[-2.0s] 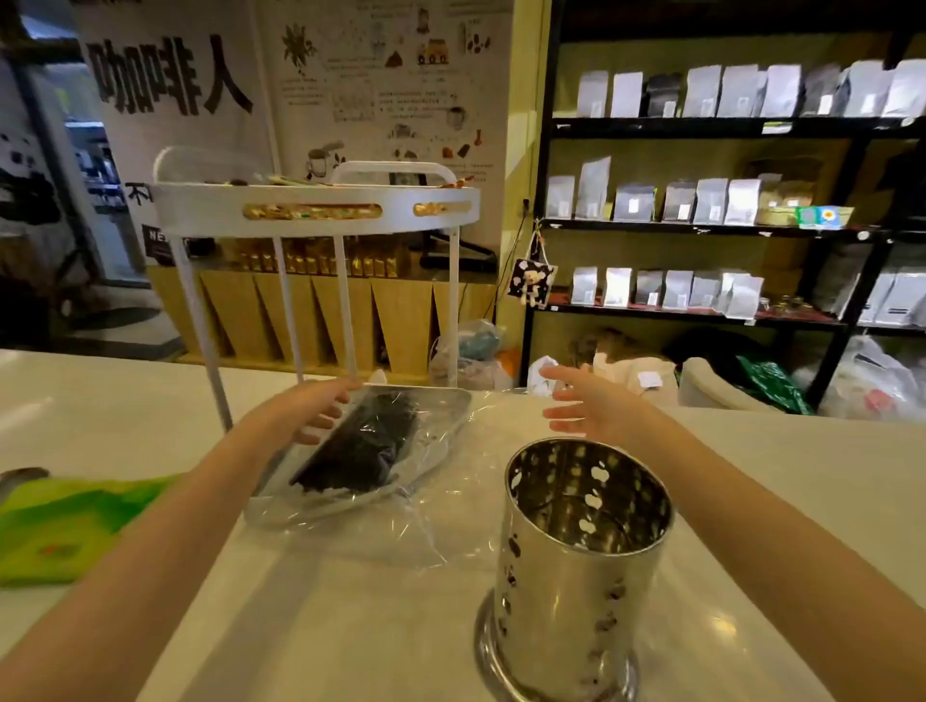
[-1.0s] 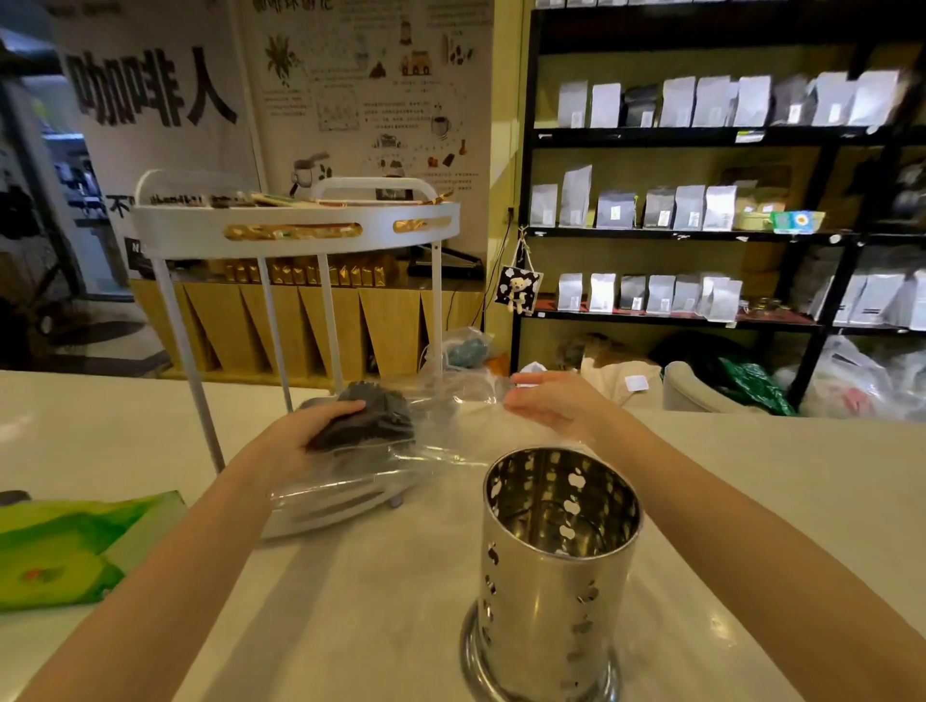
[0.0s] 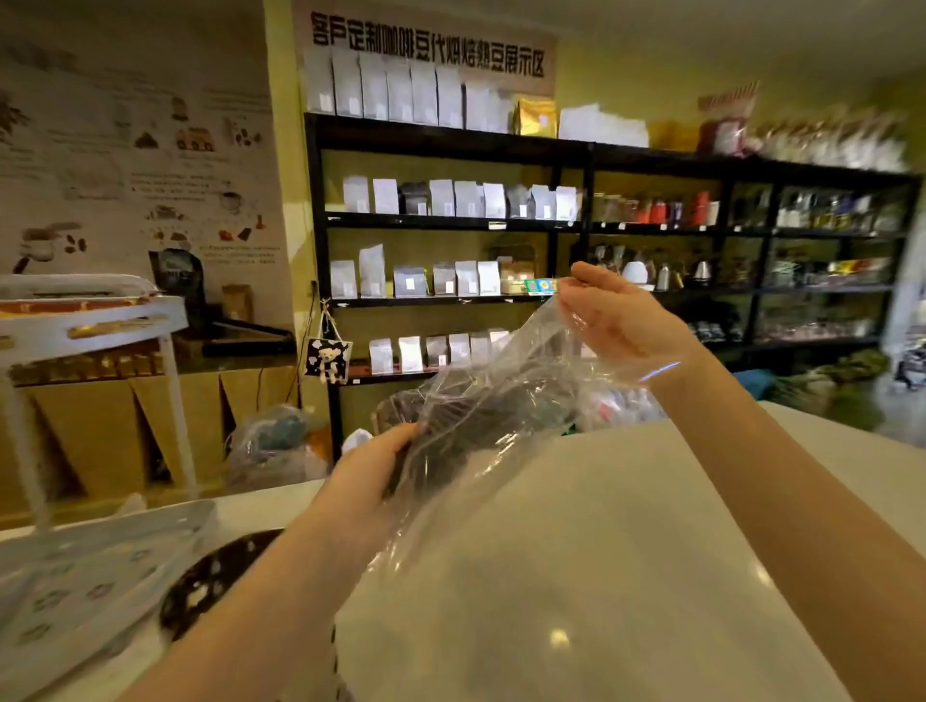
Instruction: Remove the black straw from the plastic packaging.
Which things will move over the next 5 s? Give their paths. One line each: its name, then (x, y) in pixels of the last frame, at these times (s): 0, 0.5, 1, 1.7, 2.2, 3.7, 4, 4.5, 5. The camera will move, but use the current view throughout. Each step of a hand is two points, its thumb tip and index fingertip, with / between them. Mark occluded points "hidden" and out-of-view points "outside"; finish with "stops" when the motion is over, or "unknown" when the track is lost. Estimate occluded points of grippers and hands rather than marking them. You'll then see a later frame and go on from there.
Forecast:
clear plastic bag: (492, 420) (554, 662) outside (558, 690) (554, 699) (560, 657) (564, 675) outside outside
bundle of black straws: (456, 420) (468, 612) (463, 666) stops
left hand: (427, 423)/(440, 434) (470, 615)/(435, 583) (451, 678)/(414, 609) outside/(458, 673) outside outside outside outside outside/(496, 659)
right hand: (563, 291)/(571, 267) (614, 545)/(602, 522) (604, 630)/(586, 625) outside outside outside outside outside (647, 634)/(652, 603)

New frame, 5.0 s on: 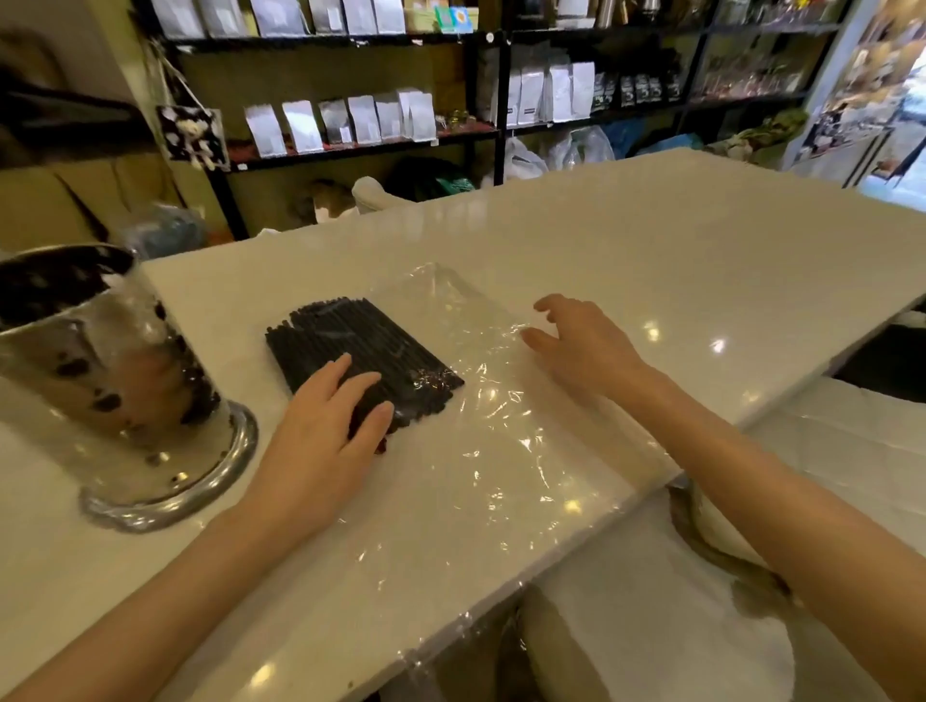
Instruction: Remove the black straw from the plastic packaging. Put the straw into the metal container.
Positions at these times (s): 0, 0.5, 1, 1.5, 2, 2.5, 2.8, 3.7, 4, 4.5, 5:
clear plastic bag: (470, 441) (460, 412) (361, 238) (235, 39) outside (98, 25) (69, 3) outside outside outside outside
bundle of black straws: (362, 362) (362, 362) (359, 310) (206, 176) outside outside outside outside outside outside outside
left hand: (392, 395)/(378, 357) (308, 389)/(312, 379) (325, 302)/(364, 350) (134, 118)/(255, 145) outside outside outside outside outside outside outside
right hand: (524, 327)/(534, 307) (469, 267)/(475, 277) outside/(270, 16) outside outside outside outside outside outside outside outside

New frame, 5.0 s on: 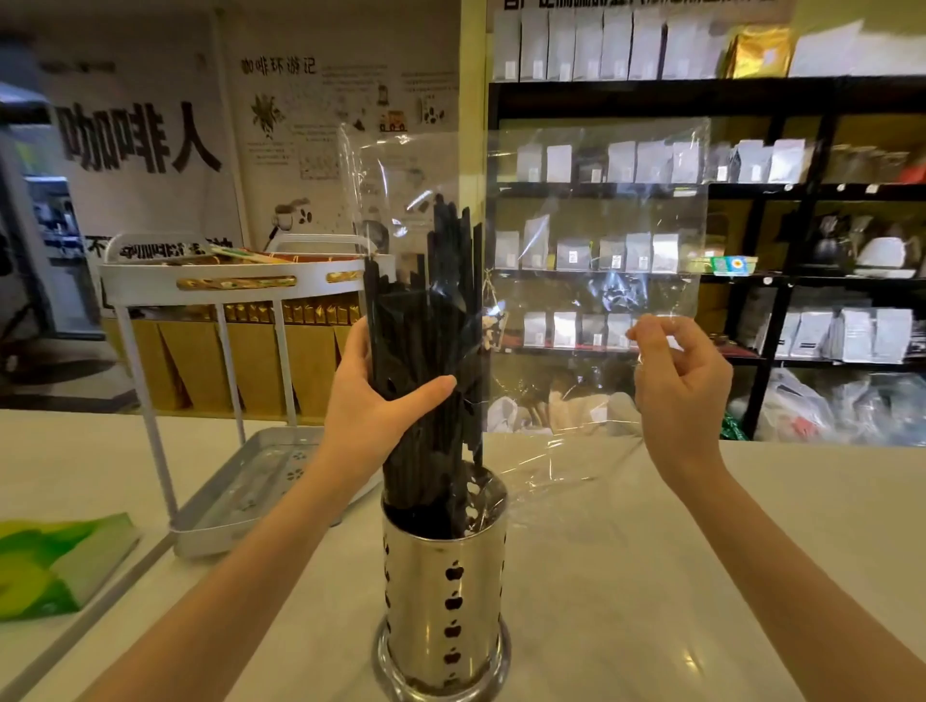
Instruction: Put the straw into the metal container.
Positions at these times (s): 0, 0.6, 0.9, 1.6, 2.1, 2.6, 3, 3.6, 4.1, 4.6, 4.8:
clear plastic bag: (528, 311) (524, 310) (524, 273) (528, 256) (536, 250) (550, 233) (565, 201) (769, 231) (745, 567) outside (696, 695)
bundle of black straws: (427, 384) (423, 385) (424, 407) (450, 479) stops
left hand: (454, 378)/(408, 312) (452, 372)/(405, 304) (444, 348)/(395, 264) (463, 346)/(431, 261) (438, 306)/(431, 260) (434, 275)/(440, 245) (428, 262)/(423, 227) (598, 318)/(606, 306) (645, 549)/(607, 450) (592, 635)/(589, 640) (579, 655)/(575, 662)
right hand: (644, 315)/(630, 337) (643, 309)/(619, 338) (642, 279)/(620, 308) (646, 266)/(621, 291) (646, 273)/(625, 299) (662, 262)/(637, 291) (693, 211)/(668, 235) (901, 204)/(876, 236) (877, 486)/(880, 495) (798, 594)/(788, 578) (788, 591)/(775, 584)

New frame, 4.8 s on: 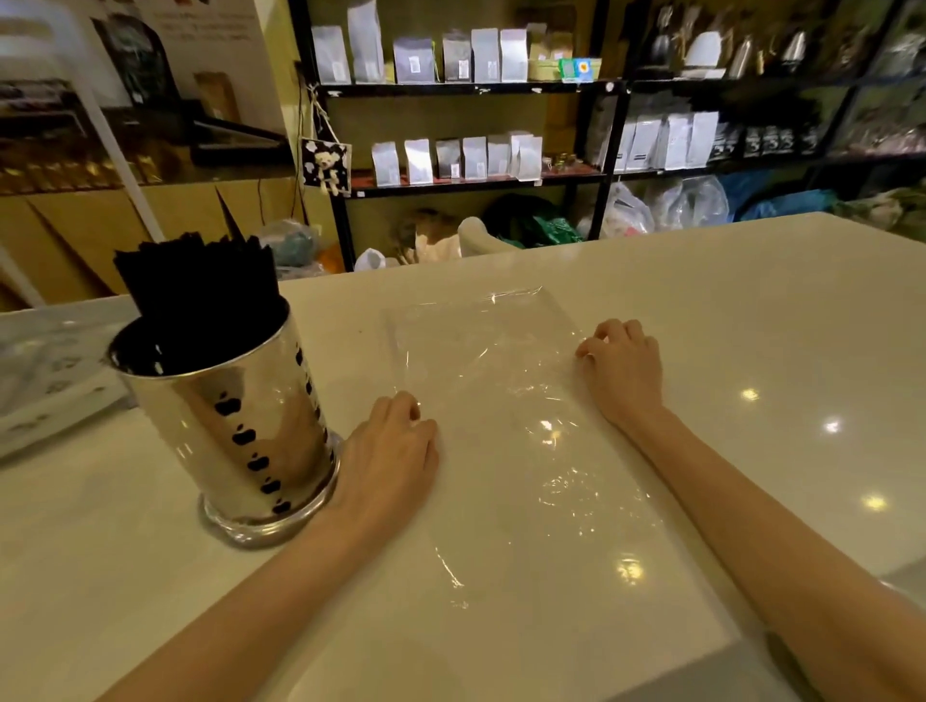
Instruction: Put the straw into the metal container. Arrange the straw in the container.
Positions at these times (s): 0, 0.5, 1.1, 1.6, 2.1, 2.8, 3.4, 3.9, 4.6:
clear plastic bag: (514, 449) (466, 393) stops
bundle of black straws: (203, 304) (203, 304) (190, 305) (189, 299) (123, 288) (80, 326) outside stops
single black straw: hidden hidden hidden hidden hidden hidden (27, 122) (141, 42) outside
left hand: (420, 450)/(416, 456) (441, 359)/(455, 311) (187, 288)/(155, 189) (241, 330)/(221, 264) (217, 327)/(196, 225) (196, 382)/(170, 246) (186, 314)/(172, 249) outside outside
right hand: (593, 354)/(586, 352) (495, 311)/(482, 300) (192, 291)/(234, 203) (186, 293)/(164, 283) (155, 302)/(111, 266) (163, 340)/(139, 282) outside outside (219, 251)/(209, 262)

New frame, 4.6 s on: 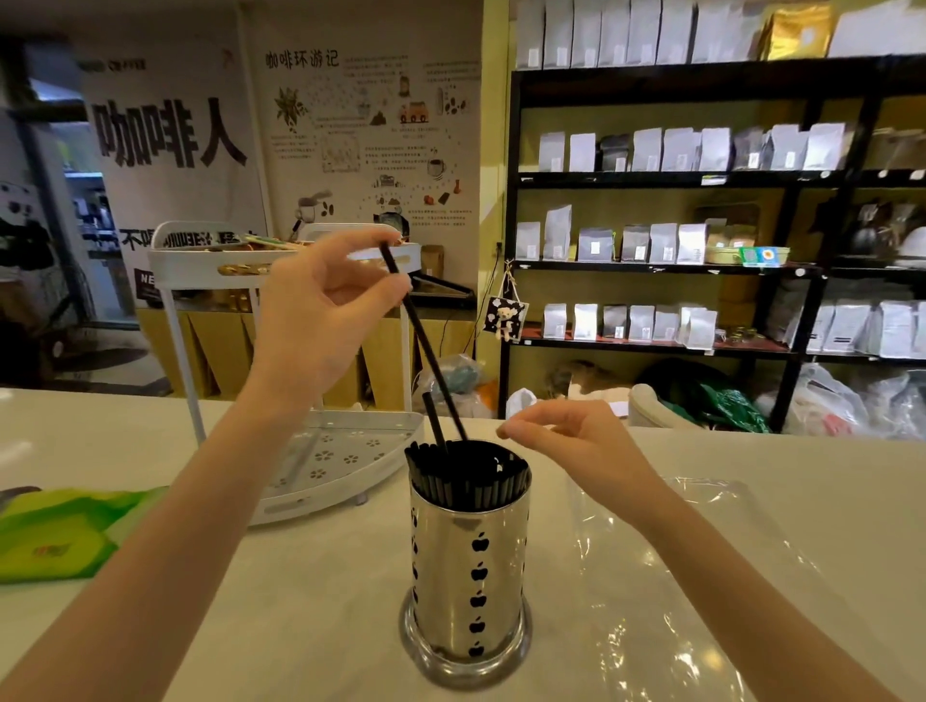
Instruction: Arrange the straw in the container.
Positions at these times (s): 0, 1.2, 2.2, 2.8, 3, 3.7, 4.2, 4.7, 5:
single black straw: hidden (541, 279) (423, 387) hidden hidden hidden hidden hidden hidden
single black straw: hidden hidden hidden hidden hidden (566, 307) (405, 328) hidden hidden
left hand: (408, 275)/(402, 219) (491, 444)/(497, 397) (427, 343)/(428, 290) (445, 431)/(459, 446) (444, 420)/(475, 432) (479, 426)/(501, 405) (342, 251)/(328, 202) (457, 426)/(477, 405) (440, 450)/(468, 425)
right hand: (503, 422)/(491, 426) (609, 133)/(618, 95) (463, 497)/(458, 448) (477, 471)/(456, 437) (482, 456)/(454, 420) (677, 165)/(646, 164) (505, 396)/(486, 409) (511, 416)/(470, 434) (485, 471)/(467, 441)

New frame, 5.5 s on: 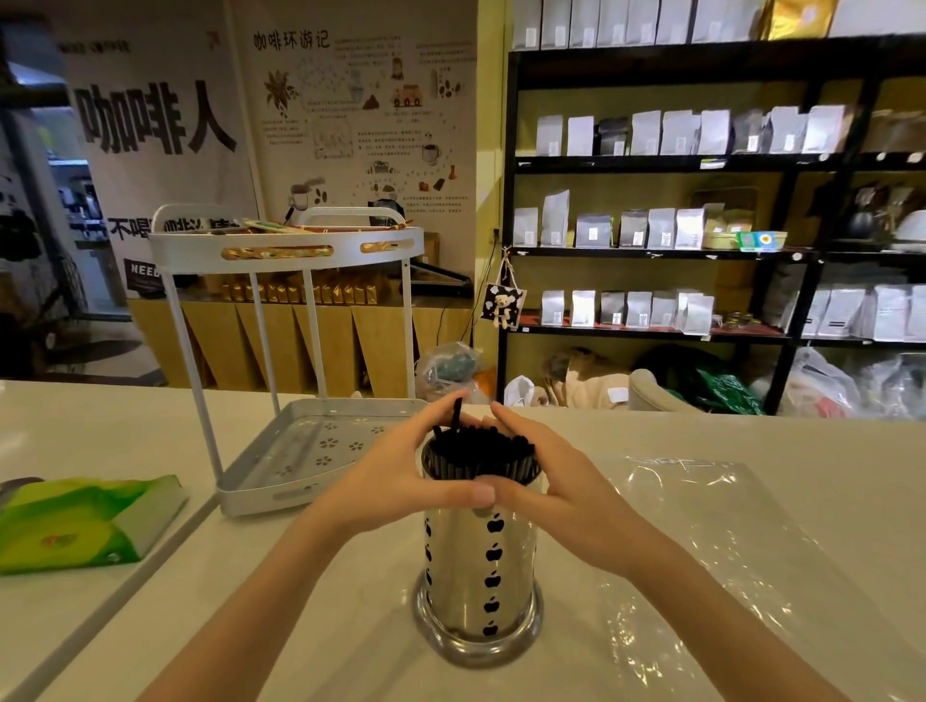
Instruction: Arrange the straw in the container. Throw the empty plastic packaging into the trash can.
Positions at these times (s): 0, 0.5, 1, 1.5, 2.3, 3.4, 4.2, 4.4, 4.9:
clear plastic bag: (723, 564) (723, 564) (723, 564) (739, 659) (760, 646) (825, 438) (824, 565) (810, 570) outside
left hand: (500, 495)/(485, 388) (515, 480)/(511, 421) (657, 479)/(661, 422) (667, 590)/(628, 523) (637, 512)/(622, 482) (772, 452)/(681, 416) (711, 465)/(702, 423) (706, 516)/(696, 473) outside
right hand: (473, 472)/(480, 429) (476, 462)/(461, 431) (607, 471)/(602, 405) (813, 579)/(840, 580) (890, 552)/(883, 522) outside outside/(907, 508) (914, 569)/(910, 554) outside

